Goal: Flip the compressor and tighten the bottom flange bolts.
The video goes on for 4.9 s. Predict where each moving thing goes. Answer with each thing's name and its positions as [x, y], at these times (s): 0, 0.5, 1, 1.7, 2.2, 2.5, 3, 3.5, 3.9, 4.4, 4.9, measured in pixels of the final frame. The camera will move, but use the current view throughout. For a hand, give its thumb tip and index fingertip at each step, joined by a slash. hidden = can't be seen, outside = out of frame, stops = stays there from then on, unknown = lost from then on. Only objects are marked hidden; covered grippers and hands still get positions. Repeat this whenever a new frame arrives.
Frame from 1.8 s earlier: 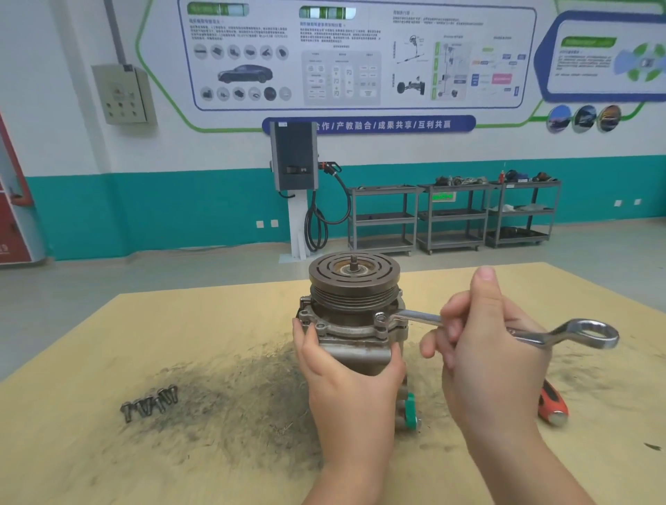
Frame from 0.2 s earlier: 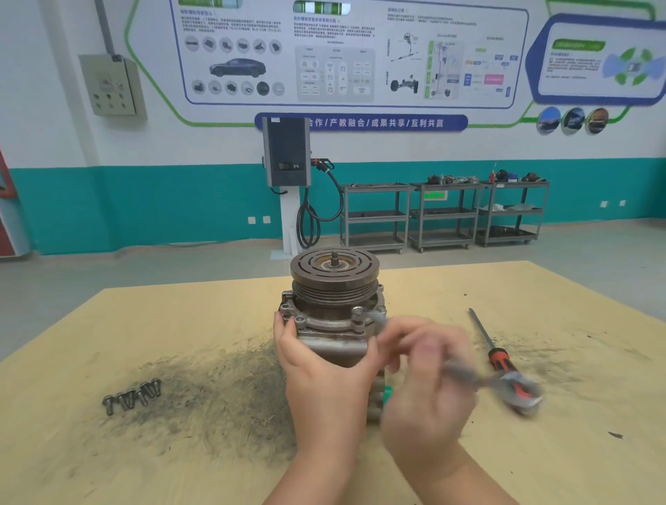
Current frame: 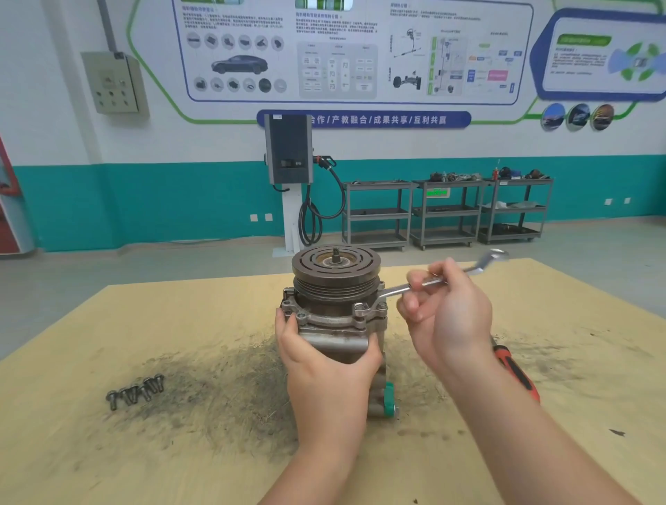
metal compressor with pulley: [336, 331] [336, 331] [333, 329] [339, 330] [336, 334] [346, 342] [346, 338] stops
silver offset ring wrench: [434, 281] [459, 326] [496, 298] [467, 306] [434, 344] [420, 367] [471, 298] [465, 367] [454, 362] [429, 360] [447, 274]
left hand: [375, 338]/[289, 308] [379, 342]/[290, 305] [350, 339]/[315, 305] [331, 303]/[331, 316] [359, 336]/[293, 292] [376, 345]/[284, 304] [358, 327]/[303, 276] [361, 340]/[288, 288] [378, 339]/[275, 287] [375, 340]/[272, 283] [365, 339]/[294, 289]
right hand: [446, 262]/[434, 272] [448, 301]/[426, 309] [499, 269]/[476, 273] [460, 289]/[441, 293] [419, 320]/[387, 326] [399, 337]/[374, 340] [471, 280]/[467, 275] [431, 337]/[411, 331] [428, 333]/[416, 328] [406, 334]/[396, 331] [462, 254]/[456, 264]

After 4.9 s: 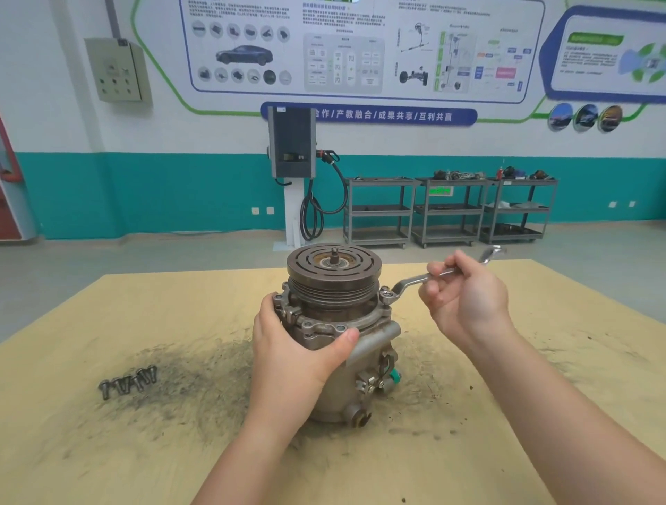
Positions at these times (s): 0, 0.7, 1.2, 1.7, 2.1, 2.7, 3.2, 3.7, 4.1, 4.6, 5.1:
metal compressor with pulley: [335, 333] [333, 335] [334, 335] [333, 334] [333, 335] [331, 336] [331, 335] [318, 331] stops
silver offset ring wrench: [444, 273] [481, 327] [498, 284] [426, 368] [445, 344] [510, 262] [421, 376] [401, 307] [377, 303] [380, 301] [384, 311]
left hand: [358, 336]/[289, 284] [357, 334]/[279, 283] [350, 331]/[277, 281] [352, 332]/[285, 283] [353, 334]/[282, 285] [342, 333]/[286, 281] [345, 334]/[284, 284] [290, 307]/[247, 289] [345, 345]/[242, 282] [319, 329]/[285, 281] [314, 326]/[284, 280]
right hand: [460, 253]/[454, 264] [487, 291]/[454, 300] [496, 255]/[471, 261] [405, 336]/[396, 330] [428, 319]/[411, 319] [523, 233]/[497, 244] [390, 342]/[383, 333] [349, 321]/[374, 283] [322, 329]/[364, 266] [326, 328]/[346, 277] [328, 333]/[345, 285]

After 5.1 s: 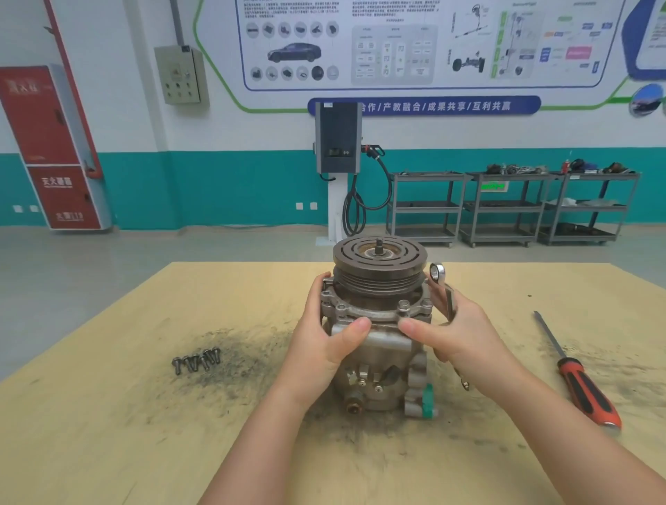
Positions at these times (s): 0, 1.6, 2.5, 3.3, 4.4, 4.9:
silver offset ring wrench: [451, 310] [428, 362] [544, 275] [483, 351] [491, 347] [505, 307]
left hand: [376, 321]/[343, 273] [399, 324]/[323, 299] [404, 324]/[329, 288] [408, 325]/[328, 289] [392, 327]/[327, 285] [391, 325]/[326, 284]
right hand: [391, 329]/[407, 281] [257, 405]/[262, 421] [526, 247]/[498, 262] [457, 320]/[431, 326] [464, 313]/[432, 324] [505, 284]/[486, 295]

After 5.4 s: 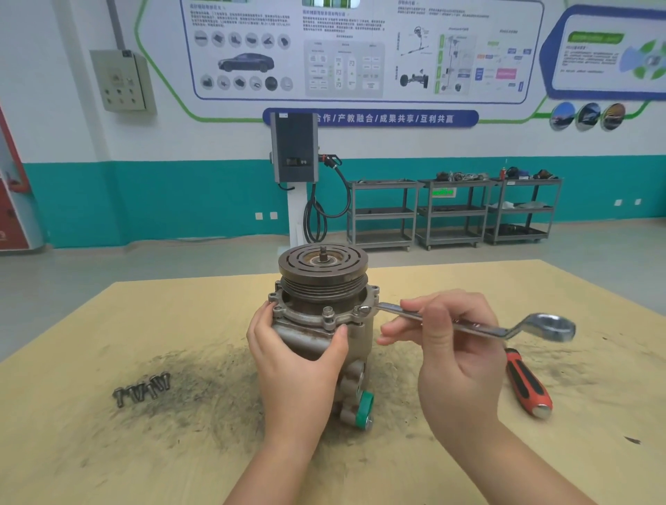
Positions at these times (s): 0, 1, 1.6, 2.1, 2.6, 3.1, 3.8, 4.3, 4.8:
silver offset ring wrench: [458, 325] [457, 288] [386, 296] [394, 300] [453, 293] [414, 281] [456, 278] [434, 294] [370, 348]
left hand: [343, 332]/[276, 296] [351, 331]/[272, 294] [345, 329]/[288, 305] [343, 332]/[287, 312] [341, 323]/[284, 297] [354, 335]/[268, 296] [354, 332]/[273, 295] [364, 338]/[277, 303] [366, 332]/[271, 312]
right hand: [440, 298]/[414, 306] [468, 266]/[461, 269] [337, 325]/[347, 292] [336, 330]/[349, 285] [463, 244]/[450, 283] [423, 245]/[414, 264] [441, 261]/[419, 264] [428, 281]/[411, 286] [334, 320]/[307, 311]

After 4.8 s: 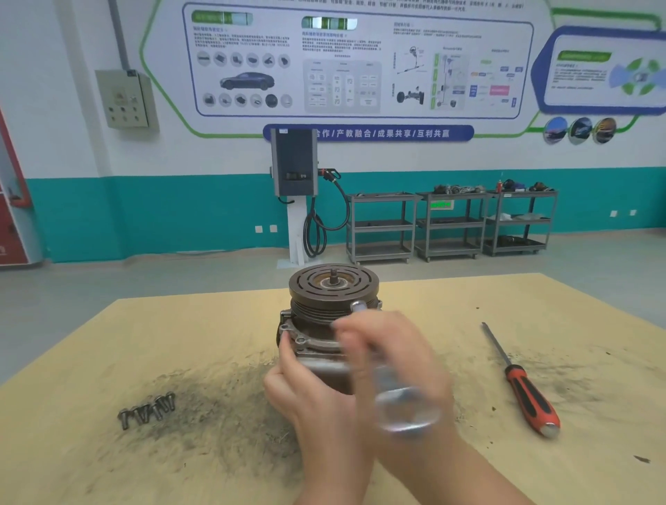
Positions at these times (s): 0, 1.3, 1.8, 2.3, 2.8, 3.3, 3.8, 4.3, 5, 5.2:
metal compressor with pulley: [331, 349] [342, 352] [346, 344] [345, 354] stops
silver offset ring wrench: [383, 373] [418, 297] [365, 361] [451, 297] [461, 300] [474, 297] [461, 306] [464, 312] [452, 297] [445, 295]
left hand: [374, 353]/[278, 332] [356, 364]/[311, 285] [367, 350]/[312, 302] [341, 362]/[297, 291] [337, 350]/[298, 292] [338, 350]/[294, 293] [337, 350]/[302, 295] [337, 351]/[306, 302] [339, 350]/[306, 300] [339, 352]/[299, 291]
right hand: [349, 345]/[320, 335] [416, 285]/[413, 281] [356, 327]/[348, 333] [446, 283]/[441, 280] [464, 282]/[447, 287] [477, 277]/[452, 291] [462, 286]/[449, 303] [465, 290]/[449, 310] [453, 281]/[446, 293] [440, 281]/[442, 294]

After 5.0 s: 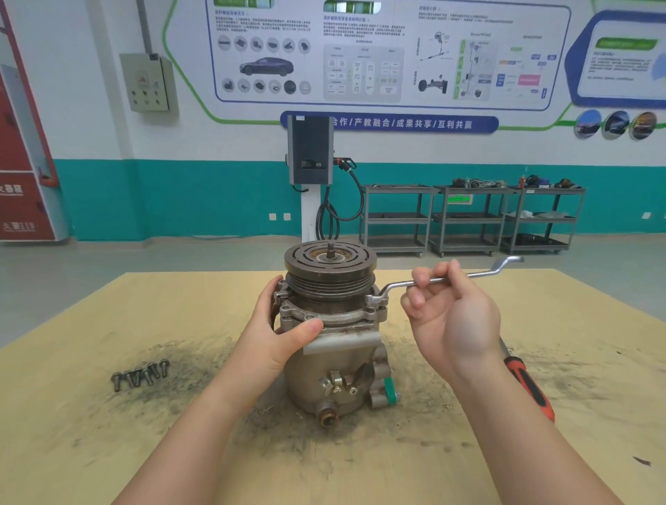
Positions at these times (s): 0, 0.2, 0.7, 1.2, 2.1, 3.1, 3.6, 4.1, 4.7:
silver offset ring wrench: [445, 278] [439, 276] [441, 280] [443, 303] [403, 348] [473, 303] [472, 274] [447, 282] [472, 272]
left hand: [321, 325]/[295, 275] [322, 326]/[291, 267] [321, 324]/[298, 277] [328, 329]/[293, 273] [330, 333]/[292, 273] [331, 328]/[292, 272] [330, 330]/[289, 270] [330, 330]/[292, 272] [330, 330]/[282, 266]
right hand: [449, 262]/[438, 273] [435, 263]/[435, 274] [434, 265]/[432, 277] [411, 265]/[384, 278] [376, 320]/[357, 322] [453, 286]/[444, 290] [463, 268]/[464, 260] [434, 275]/[440, 274] [458, 267]/[463, 263]

